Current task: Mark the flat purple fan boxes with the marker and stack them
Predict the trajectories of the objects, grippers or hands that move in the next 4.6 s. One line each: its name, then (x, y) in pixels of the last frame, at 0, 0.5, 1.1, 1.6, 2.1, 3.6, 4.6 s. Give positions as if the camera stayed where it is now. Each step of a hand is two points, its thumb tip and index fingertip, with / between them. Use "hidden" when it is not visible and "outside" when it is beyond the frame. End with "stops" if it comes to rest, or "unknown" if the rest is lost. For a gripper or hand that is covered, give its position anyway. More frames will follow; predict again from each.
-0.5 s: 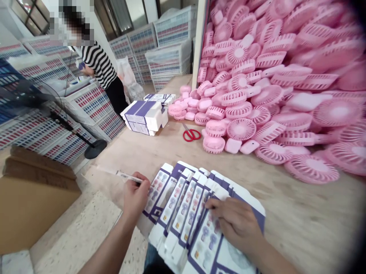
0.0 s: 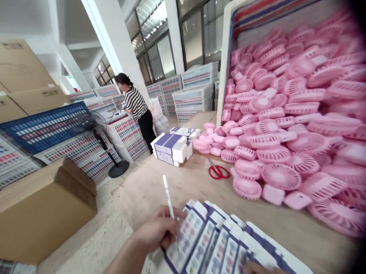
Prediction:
white marker pen: (170, 207) (153, 206) (158, 208) (174, 208) (153, 204) (153, 206) (169, 201)
bunch of flat purple fan boxes: (226, 247) (239, 271) outside outside outside outside outside
left hand: (178, 236)/(190, 223) (173, 221)/(173, 221) (177, 222)/(176, 223) (181, 239)/(192, 223) (174, 219)/(174, 220) (175, 221)/(174, 221) (178, 226)/(184, 214)

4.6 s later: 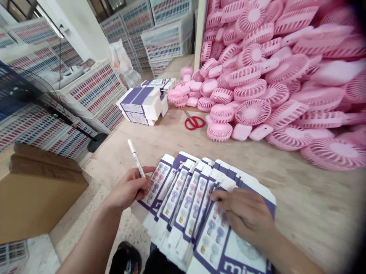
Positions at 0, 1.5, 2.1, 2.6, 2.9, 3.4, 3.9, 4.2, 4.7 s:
white marker pen: (138, 164) (124, 174) (143, 166) (150, 173) (123, 173) (139, 162) (121, 174) (127, 176) (147, 175)
left hand: (149, 184)/(157, 171) (149, 179)/(148, 180) (156, 186)/(160, 172) (159, 193)/(165, 183) (150, 179)/(150, 181) (153, 182)/(157, 171) (149, 179)/(148, 180) (152, 181)/(152, 182) (158, 195)/(165, 179)

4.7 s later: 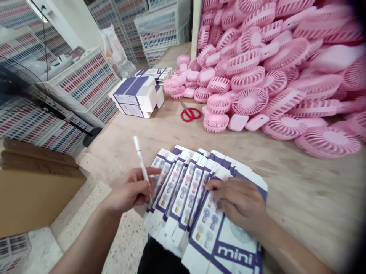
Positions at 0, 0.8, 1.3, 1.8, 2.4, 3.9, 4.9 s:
white marker pen: (143, 167) (130, 157) (137, 164) (119, 167) (137, 161) (121, 166) (124, 159)
bunch of flat purple fan boxes: (202, 202) (200, 205) (199, 204) (200, 203) (194, 204) (199, 207) (200, 210)
left hand: (153, 187)/(161, 171) (147, 177)/(150, 165) (148, 190)/(160, 171) (146, 173)/(147, 174) (151, 185)/(162, 170) (147, 174)/(148, 174) (151, 178)/(153, 173)

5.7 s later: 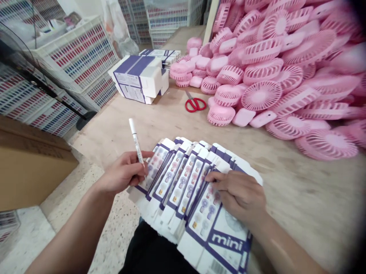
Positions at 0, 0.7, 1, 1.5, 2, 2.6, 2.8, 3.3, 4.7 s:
white marker pen: (137, 147) (118, 146) (141, 147) (124, 147) (141, 146) (124, 149) (119, 144) (137, 147) (118, 153)
bunch of flat purple fan boxes: (198, 196) (197, 196) (197, 197) (198, 196) (198, 198) (199, 196) (198, 197) (198, 197) (211, 207)
left hand: (150, 171)/(159, 158) (146, 161)/(148, 158) (151, 172)/(161, 159) (150, 161)/(148, 161) (150, 168)/(157, 156) (150, 162)/(148, 162) (146, 162)/(147, 156) (149, 167)/(154, 159) (148, 162)/(146, 163)
right hand: (225, 185)/(216, 195) (224, 185)/(215, 194) (225, 185)/(215, 196) (224, 184)/(215, 195) (225, 185)/(216, 194) (224, 184)/(215, 194) (224, 184)/(216, 195) (225, 185)/(216, 195) (242, 195)/(234, 207)

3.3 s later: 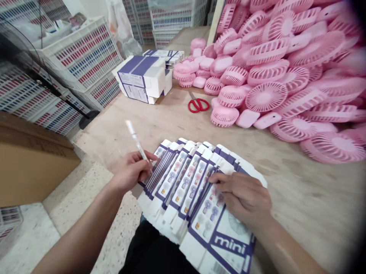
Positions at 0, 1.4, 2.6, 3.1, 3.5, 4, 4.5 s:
white marker pen: (139, 146) (120, 152) (155, 167) (130, 163) (162, 200) (125, 169) (124, 162)
bunch of flat purple fan boxes: (200, 197) (213, 207) (221, 208) (234, 211) (233, 209) stops
left hand: (151, 167)/(156, 159) (150, 162)/(148, 162) (165, 190)/(169, 169) (166, 165)/(164, 166) (170, 170)/(171, 162) (160, 163)/(160, 165) (159, 164)/(159, 163)
right hand: (228, 186)/(218, 196) (244, 196)/(237, 208) (250, 198)/(244, 208) (265, 193)/(260, 203) stops

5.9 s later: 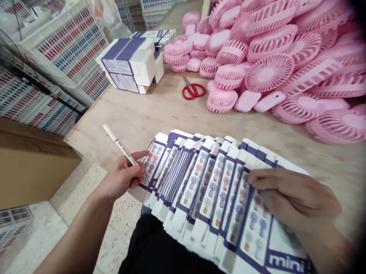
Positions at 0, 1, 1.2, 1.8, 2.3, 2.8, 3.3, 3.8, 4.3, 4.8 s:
white marker pen: (124, 151) (122, 144) (121, 151) (136, 158) (116, 156) (113, 157) (142, 154) (185, 117) stops
bunch of flat purple fan boxes: (228, 199) (229, 199) (227, 199) (228, 200) (230, 201) (232, 201) (233, 203) (222, 193) (271, 197) (292, 212)
left hand: (144, 170)/(152, 154) (145, 166)/(151, 154) (145, 171)/(151, 154) (152, 180)/(161, 162) (152, 165)/(151, 164) (152, 166)/(152, 164) (154, 173)/(164, 162) (175, 127)/(169, 131) (285, 214)/(216, 133) (284, 206)/(247, 134)
right hand: (264, 183)/(257, 191) (262, 184)/(258, 192) (263, 184)/(257, 191) (263, 184)/(258, 192) (266, 183)/(262, 191) (269, 183)/(260, 191) (271, 183)/(262, 192) (274, 187)/(259, 191) (294, 180)/(274, 184) unknown

